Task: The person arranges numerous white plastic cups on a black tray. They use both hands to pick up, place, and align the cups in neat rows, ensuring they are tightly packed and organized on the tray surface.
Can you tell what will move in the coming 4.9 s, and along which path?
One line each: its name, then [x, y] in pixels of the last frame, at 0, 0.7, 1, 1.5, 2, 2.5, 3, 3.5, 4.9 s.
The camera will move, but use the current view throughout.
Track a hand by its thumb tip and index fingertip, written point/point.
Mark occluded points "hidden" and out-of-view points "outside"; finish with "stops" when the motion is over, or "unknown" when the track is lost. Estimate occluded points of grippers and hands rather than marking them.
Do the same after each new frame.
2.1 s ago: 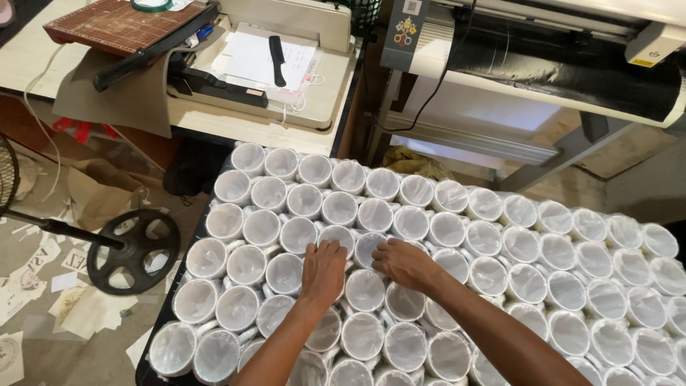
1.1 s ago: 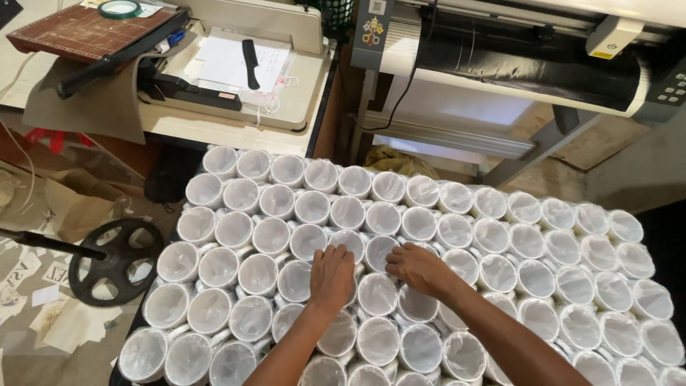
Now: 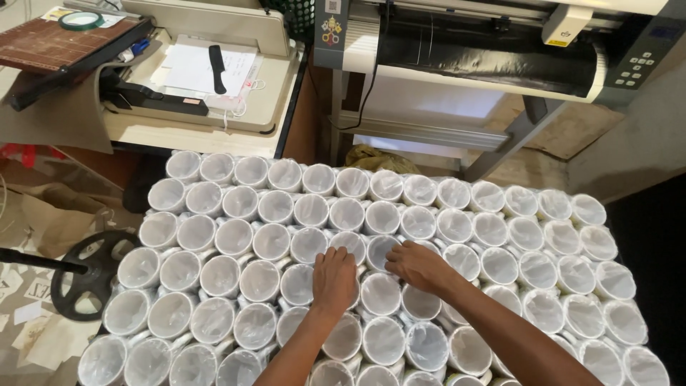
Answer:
left hand: [353, 265]/[352, 269] [392, 270]/[390, 264] [395, 260]/[396, 262] [396, 259]/[395, 262] [402, 261]/[400, 262] [426, 272]/[430, 267] [439, 276]/[440, 269] [464, 276]/[463, 281] [494, 277]/[494, 281]
right hand: [396, 273]/[398, 272] [432, 270]/[428, 262] [434, 272]/[430, 268] [430, 276]/[434, 274] [479, 275]/[473, 265] [466, 279]/[458, 273] [496, 276]/[489, 269] [504, 283]/[504, 284] [541, 281]/[543, 283]

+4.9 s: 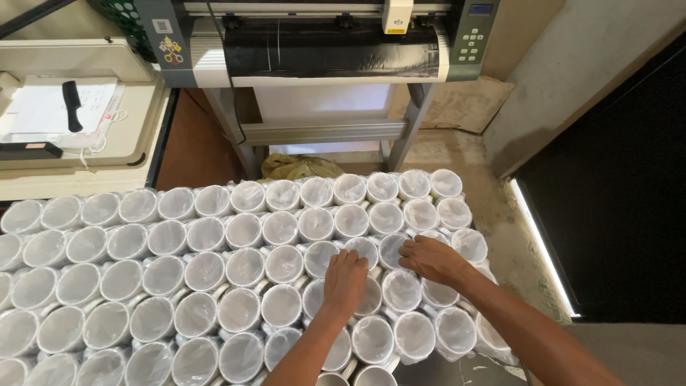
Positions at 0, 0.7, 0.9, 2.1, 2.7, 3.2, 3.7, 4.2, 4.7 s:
right hand: [413, 265]/[415, 267] [442, 265]/[439, 259] [442, 261]/[441, 262] [479, 261]/[476, 257] [485, 259]/[476, 257] [484, 271]/[493, 280] [484, 273]/[493, 283] [483, 272]/[488, 275] [439, 272]/[453, 269]

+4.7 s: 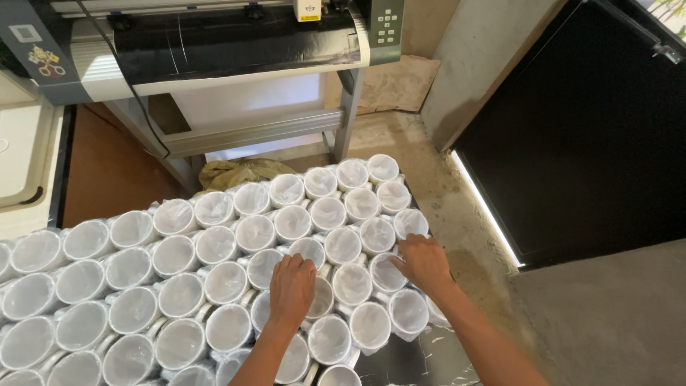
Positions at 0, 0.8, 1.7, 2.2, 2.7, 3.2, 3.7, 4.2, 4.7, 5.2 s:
left hand: [314, 270]/[313, 274] [329, 278]/[328, 271] [391, 297]/[393, 298] [366, 307]/[360, 301] [362, 296]/[363, 289] [337, 291]/[330, 276] [329, 278]/[333, 276] [333, 278]/[335, 276] [333, 317]/[323, 310] [326, 309]/[325, 305]
right hand: [391, 261]/[404, 255] [443, 235]/[447, 234] [438, 260]/[442, 263] [423, 256]/[428, 241] [364, 283]/[364, 261] [360, 271]/[354, 263] [380, 264]/[382, 256] [383, 278]/[384, 261] [340, 287]/[335, 279] [326, 285]/[314, 281]

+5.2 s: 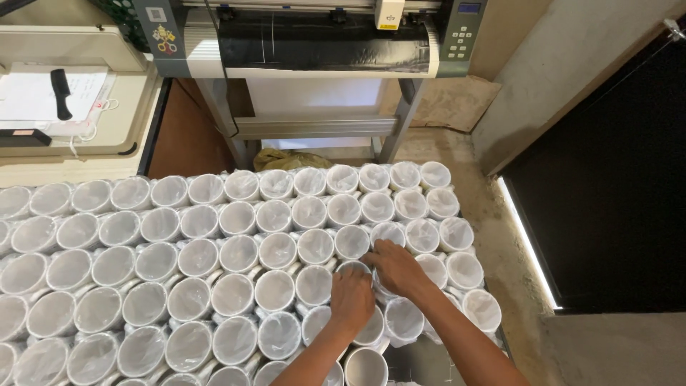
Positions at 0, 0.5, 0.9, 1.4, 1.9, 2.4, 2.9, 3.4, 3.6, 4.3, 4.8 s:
left hand: [370, 289]/[370, 285] [369, 294]/[369, 290] [335, 281]/[329, 275] [334, 299]/[330, 294] [323, 306]/[323, 300] [291, 298]/[285, 289] [279, 301]/[279, 299] [245, 306]/[240, 300] [240, 304]/[240, 301] [203, 306]/[196, 297] [198, 304]/[197, 302]
right hand: [375, 266]/[364, 261] [377, 269]/[365, 262] [376, 268]/[366, 263] [374, 269]/[365, 266] [338, 282]/[327, 272] [298, 282]/[287, 270] [297, 276]/[284, 273] [256, 281]/[240, 272] [256, 274]/[244, 269] [216, 277]/[202, 270] [222, 270]/[212, 268]

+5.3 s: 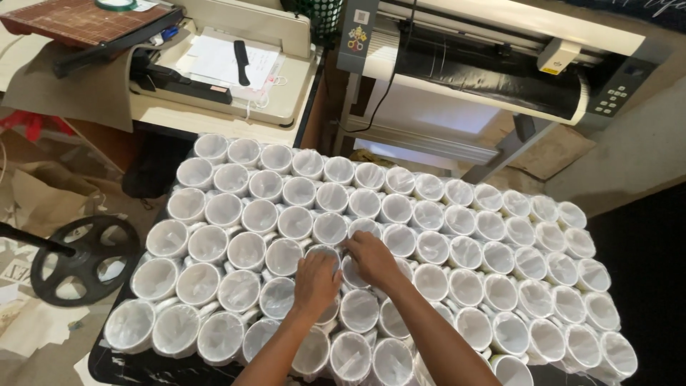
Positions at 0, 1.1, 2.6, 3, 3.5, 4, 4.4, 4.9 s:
left hand: [341, 273]/[336, 261] [334, 276]/[333, 275] [305, 265]/[303, 261] [302, 266]/[302, 267] [263, 254]/[260, 247] [267, 258]/[263, 249] [258, 259]/[255, 258] [231, 253]/[227, 247]
right hand: [351, 255]/[343, 246] [349, 258]/[337, 250] [315, 252]/[301, 238] [321, 247]/[304, 239] [291, 240]/[284, 233] [281, 241]/[267, 235] [275, 240]/[269, 240] [242, 237]/[228, 230]

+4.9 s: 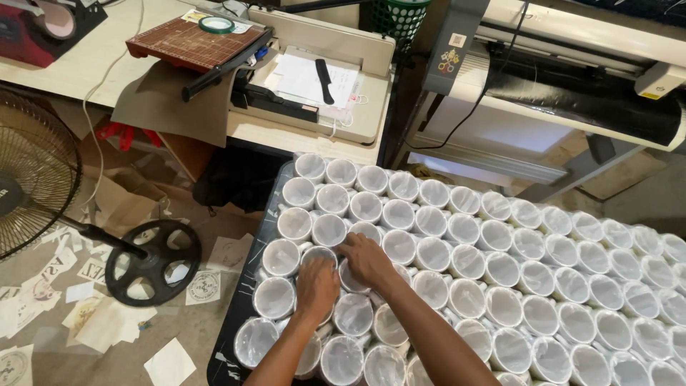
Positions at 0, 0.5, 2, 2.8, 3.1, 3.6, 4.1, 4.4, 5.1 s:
left hand: [338, 273]/[334, 266] [336, 275]/[334, 270] [273, 250]/[271, 242] [266, 289]/[260, 277] [264, 287]/[259, 282] [263, 287]/[260, 284] [263, 289]/[259, 285] [268, 291]/[261, 277] [339, 310]/[339, 298]
right hand: [350, 257]/[336, 249] [350, 259]/[338, 252] [346, 267]/[340, 252] [339, 278]/[335, 260] [316, 324]/[312, 311] [315, 328]/[316, 328] [320, 326]/[325, 329] [346, 315]/[339, 310] [370, 333]/[365, 330]

